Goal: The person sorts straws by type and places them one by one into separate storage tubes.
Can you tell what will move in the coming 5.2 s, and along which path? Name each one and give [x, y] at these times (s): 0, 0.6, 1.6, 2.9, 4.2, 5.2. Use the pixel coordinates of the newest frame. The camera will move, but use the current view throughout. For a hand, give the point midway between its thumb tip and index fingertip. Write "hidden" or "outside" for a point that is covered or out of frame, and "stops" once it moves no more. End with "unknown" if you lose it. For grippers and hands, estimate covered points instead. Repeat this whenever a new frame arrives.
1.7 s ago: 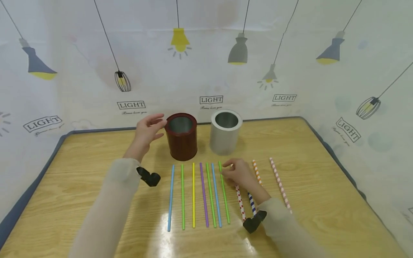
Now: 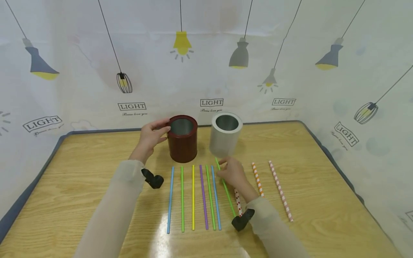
green plastic straw: [225, 188] [222, 163] [195, 105] [179, 122] stops
right hand: [219, 166] [216, 140] [194, 89] [181, 113] [178, 119] [190, 120]

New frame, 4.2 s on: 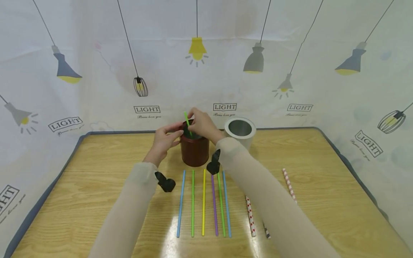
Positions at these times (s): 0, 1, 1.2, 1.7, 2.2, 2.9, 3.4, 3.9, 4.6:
right hand: [191, 123] [203, 124] [208, 126] [218, 144] [221, 162] [222, 169] [223, 172] stops

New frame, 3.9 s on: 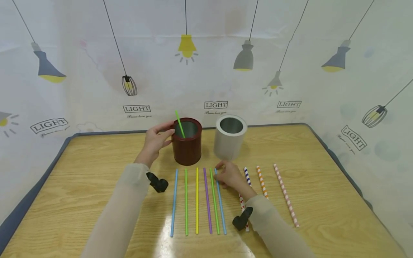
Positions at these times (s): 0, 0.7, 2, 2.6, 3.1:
blue plastic straw: [220, 201] [225, 202] [223, 151] [205, 115] [196, 97]
right hand: [215, 170] [216, 170] [216, 123] [204, 88] [201, 72]

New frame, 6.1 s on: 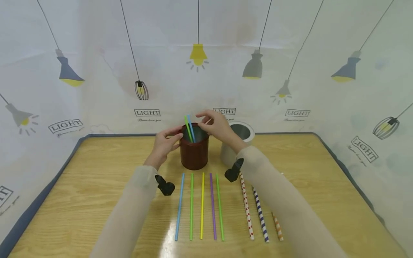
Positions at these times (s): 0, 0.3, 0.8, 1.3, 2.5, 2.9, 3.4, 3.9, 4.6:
green plastic straw: [220, 206] [220, 206] [220, 206] [220, 206] [220, 206] [220, 206] [222, 207] [226, 206] [228, 187]
right hand: [198, 121] [204, 130] [213, 149] [218, 168] [217, 175] [217, 176] [217, 177] [219, 175] [220, 157]

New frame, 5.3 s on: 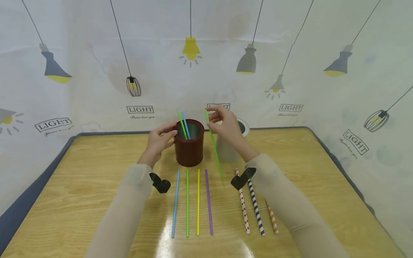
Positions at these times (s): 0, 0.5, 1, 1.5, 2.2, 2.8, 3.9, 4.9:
green plastic straw: [215, 146] [200, 111] [196, 105] [194, 121] [192, 126] [190, 125] stops
right hand: [208, 116] [198, 85] [196, 82] [193, 106] [191, 114] [189, 114] [205, 132] [209, 162]

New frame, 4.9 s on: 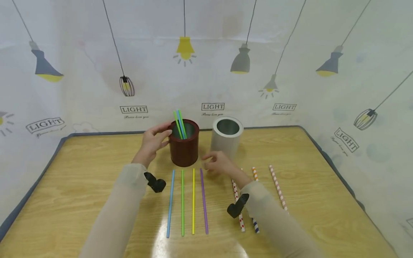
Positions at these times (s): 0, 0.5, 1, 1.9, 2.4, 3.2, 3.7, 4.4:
purple plastic straw: [204, 201] [204, 201] [206, 201] [210, 201] [212, 196] [210, 178] [204, 148] [198, 103]
right hand: [204, 161] [203, 168] [201, 172] [204, 173] [206, 166] [207, 148] [201, 121] [201, 78]

